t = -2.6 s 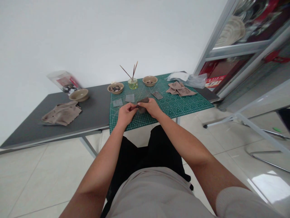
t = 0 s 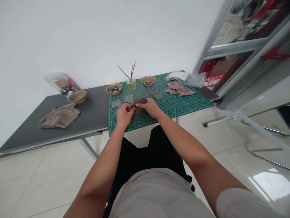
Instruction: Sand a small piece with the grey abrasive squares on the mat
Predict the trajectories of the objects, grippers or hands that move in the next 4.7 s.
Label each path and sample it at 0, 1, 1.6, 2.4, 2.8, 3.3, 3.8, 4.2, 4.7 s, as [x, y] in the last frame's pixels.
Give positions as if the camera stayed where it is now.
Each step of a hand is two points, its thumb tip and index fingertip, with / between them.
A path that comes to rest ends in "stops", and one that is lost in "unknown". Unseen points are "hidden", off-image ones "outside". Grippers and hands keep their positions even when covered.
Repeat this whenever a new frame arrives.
left hand: [134, 107]/[134, 107] [136, 110]/[135, 111] [136, 110]/[136, 111] [136, 110]/[136, 110] [136, 109]/[136, 110] [136, 109]/[136, 110] [136, 109]/[135, 109] [132, 106]/[130, 105] [132, 105]/[130, 103]
right hand: [136, 105]/[135, 104] [136, 104]/[136, 104] [136, 105]/[136, 103] [136, 105]/[137, 104] [136, 105]/[136, 104] [136, 105]/[136, 104] [137, 104]/[137, 104] [139, 100]/[138, 100] [140, 101]/[140, 101]

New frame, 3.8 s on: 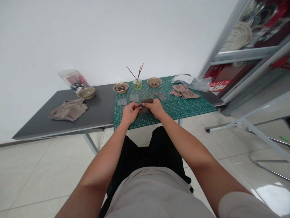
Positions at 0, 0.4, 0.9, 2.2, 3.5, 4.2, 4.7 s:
left hand: [141, 108]/[140, 108] [138, 105]/[136, 104] [137, 104]/[136, 102] [139, 110]/[139, 112] stops
right hand: [143, 104]/[143, 103] [145, 100]/[144, 100] [145, 101]/[145, 101] [140, 107]/[145, 107] [141, 108]/[149, 107] stops

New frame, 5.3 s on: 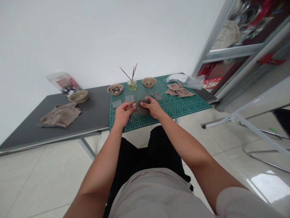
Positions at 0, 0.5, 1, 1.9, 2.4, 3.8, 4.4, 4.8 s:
left hand: [137, 108]/[135, 104] [136, 110]/[137, 109] [136, 113]/[135, 114] [136, 113]/[135, 116] [138, 112]/[136, 113] [136, 115]/[134, 116] [137, 114]/[136, 115] [139, 113]/[136, 113]
right hand: [140, 103]/[147, 104] [138, 106]/[144, 106] [136, 109]/[144, 108] [135, 110]/[144, 109] [137, 109]/[145, 107] [136, 112]/[142, 109] [136, 112]/[143, 108] [138, 110]/[144, 107]

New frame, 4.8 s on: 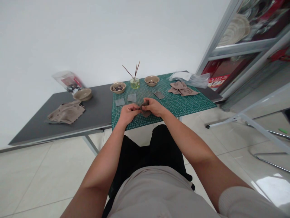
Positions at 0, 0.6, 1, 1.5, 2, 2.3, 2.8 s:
small dark bead: hidden [140, 106] [135, 103] [139, 105] [141, 106] [140, 106] [149, 99]
left hand: [141, 111]/[139, 111] [140, 109]/[137, 108] [136, 105]/[135, 102] [139, 105]/[138, 106] [141, 107]/[140, 109] [140, 106]/[138, 107] [139, 107]/[140, 106]
right hand: [140, 108]/[146, 105] [141, 106]/[148, 103] [146, 107]/[145, 105] [139, 108]/[139, 106] [141, 108]/[142, 108] [139, 111]/[140, 108] [150, 100]/[148, 99]

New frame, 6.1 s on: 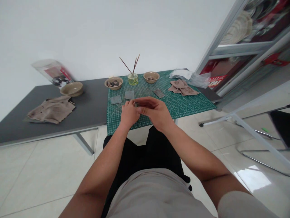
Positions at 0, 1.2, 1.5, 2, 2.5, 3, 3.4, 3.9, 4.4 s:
small dark bead: [135, 105] [146, 105] [147, 106] [147, 103] [144, 105] [144, 107] [145, 104] [145, 103] [145, 109]
right hand: [138, 109]/[136, 103] [146, 107]/[145, 108] [147, 108]/[145, 109] [148, 106]/[146, 107] [146, 107]/[143, 107] [146, 109]/[143, 109] [146, 106]/[144, 107] [147, 104]/[144, 105] [147, 110]/[144, 111]

